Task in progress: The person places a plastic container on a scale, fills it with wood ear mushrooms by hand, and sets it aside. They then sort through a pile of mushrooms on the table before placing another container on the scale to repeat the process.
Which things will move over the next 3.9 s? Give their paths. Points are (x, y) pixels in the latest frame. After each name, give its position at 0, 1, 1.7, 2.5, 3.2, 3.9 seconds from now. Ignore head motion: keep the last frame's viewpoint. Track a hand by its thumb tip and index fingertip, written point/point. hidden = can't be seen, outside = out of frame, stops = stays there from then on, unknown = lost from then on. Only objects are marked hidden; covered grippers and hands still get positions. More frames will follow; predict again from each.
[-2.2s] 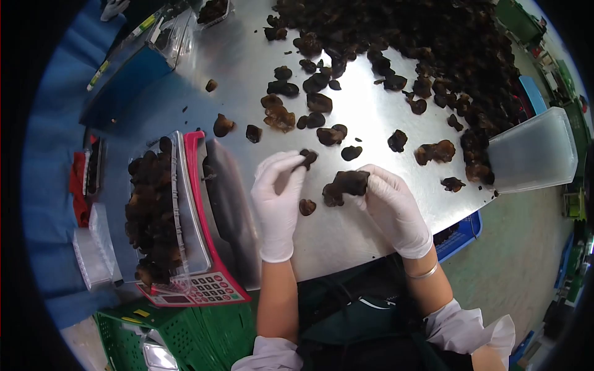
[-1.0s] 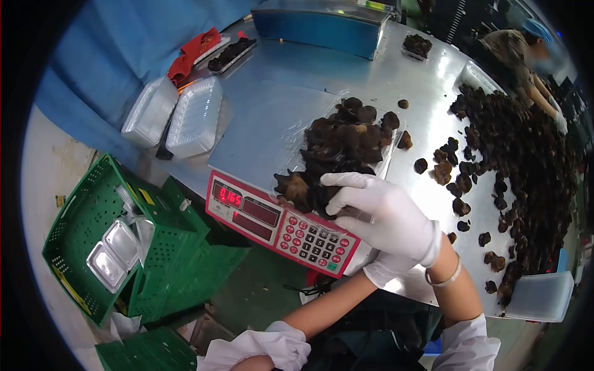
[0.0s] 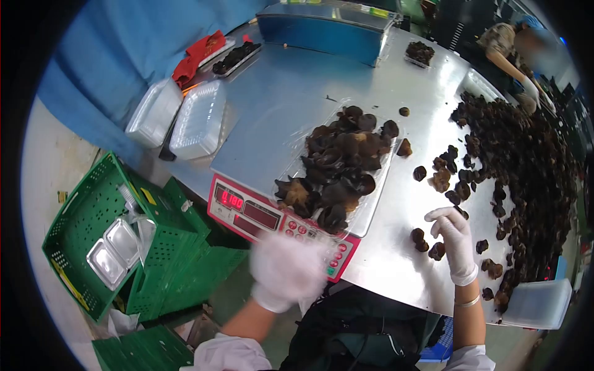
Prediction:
clear plastic container full of mushrooms: (339, 167) (343, 130) (337, 57) (297, 67) stops
left hand: (309, 263)/(315, 257) (303, 143)/(293, 140) (308, 57)/(302, 59) (275, 68)/(271, 68) (222, 100)/(217, 88) (217, 103)/(211, 110)
right hand: (439, 218)/(429, 218) (411, 171)/(398, 169) (375, 238)/(378, 217) stops

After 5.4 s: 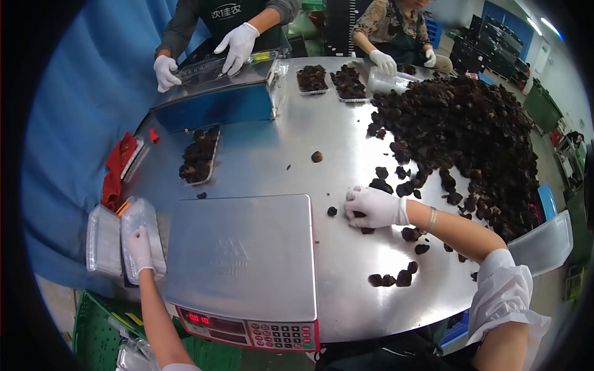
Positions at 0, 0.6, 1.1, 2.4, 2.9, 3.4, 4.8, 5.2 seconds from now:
clear plastic container: (143, 237) (170, 243) (223, 282) (385, 244) (249, 270) (273, 278) stops
left hand: (142, 226)/(143, 232) (156, 266)/(154, 266) (217, 271)/(220, 271) (326, 315)/(333, 303) (258, 275)/(256, 277) (383, 301)/(387, 288) (377, 286)/(377, 261) (376, 285)/(377, 261)
right hand: (353, 224)/(356, 218) (285, 177)/(285, 171) (379, 231)/(377, 227) (459, 304)/(459, 271) (439, 296)/(440, 284) (434, 296)/(435, 284) (411, 301)/(404, 289) (494, 260)/(524, 249)

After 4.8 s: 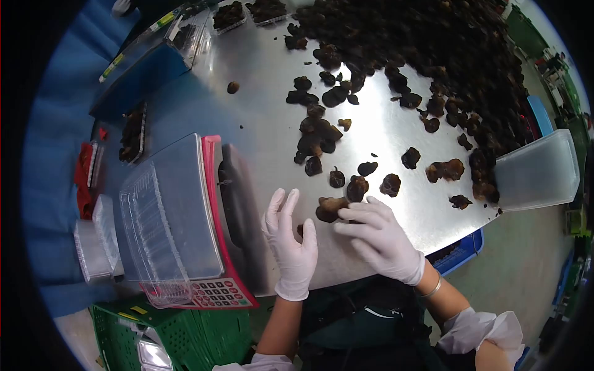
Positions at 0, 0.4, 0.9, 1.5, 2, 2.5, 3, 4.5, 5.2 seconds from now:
cupped brown wood ear mushroom: (391, 185) (391, 185) (391, 185) (399, 200) (270, 282) (168, 244) (169, 228) stops
tan wood ear mushroom: (331, 209) (334, 211) (334, 211) (334, 211) (334, 211) (331, 197) hidden hidden hidden
dark wood ear mushroom: hidden hidden hidden hidden hidden hidden hidden (347, 132) (301, 168)
left hand: (308, 224)/(295, 193) (307, 223)/(297, 193) (332, 222)/(320, 193) (336, 230)/(322, 208) (260, 278)/(256, 276) (171, 249)/(161, 244) (328, 238)/(320, 208) (318, 213)/(311, 198) (294, 210)/(270, 187)
right hand: (354, 243)/(337, 228) (471, 184)/(520, 170) (409, 205)/(406, 188) (397, 214)/(400, 187) (367, 261)/(360, 229) (288, 244)/(286, 204) (386, 178)/(390, 170) (354, 138)/(344, 123) (310, 178)/(303, 142)

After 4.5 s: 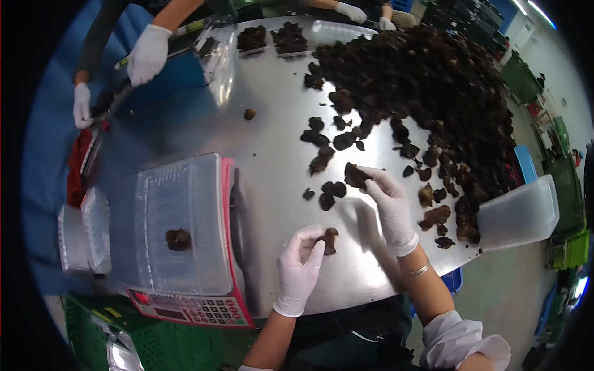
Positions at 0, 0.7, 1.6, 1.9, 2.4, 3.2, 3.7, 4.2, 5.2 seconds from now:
dark wood ear mushroom: (357, 176) (314, 204) hidden hidden hidden hidden hidden hidden hidden
handful of wood ear mushrooms: hidden hidden hidden hidden hidden hidden (381, 76) (369, 133) (350, 246)
left hand: (322, 245)/(318, 231) (304, 240)/(284, 216) (293, 239)/(279, 215) (292, 239)/(281, 215) (304, 239)/(300, 219) (295, 246)/(279, 221) (310, 240)/(301, 216) (319, 240)/(305, 215) (278, 239)/(274, 218)
right hand: (364, 183)/(355, 168) (320, 213)/(320, 181) (462, 239)/(465, 235) (467, 277)/(472, 273) (416, 263)/(415, 244) (428, 198)/(438, 181) (358, 83)/(375, 72) (356, 154)/(363, 138) (389, 235)/(383, 225)

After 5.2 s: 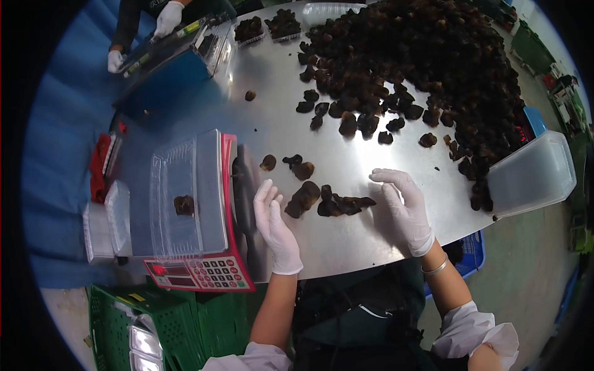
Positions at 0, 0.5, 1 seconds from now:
left hand: (273, 200)/(270, 181) (276, 199)/(272, 181) (309, 205)/(308, 192)
right hand: (381, 192)/(374, 182) (329, 196)/(330, 183) (324, 151)/(313, 150)

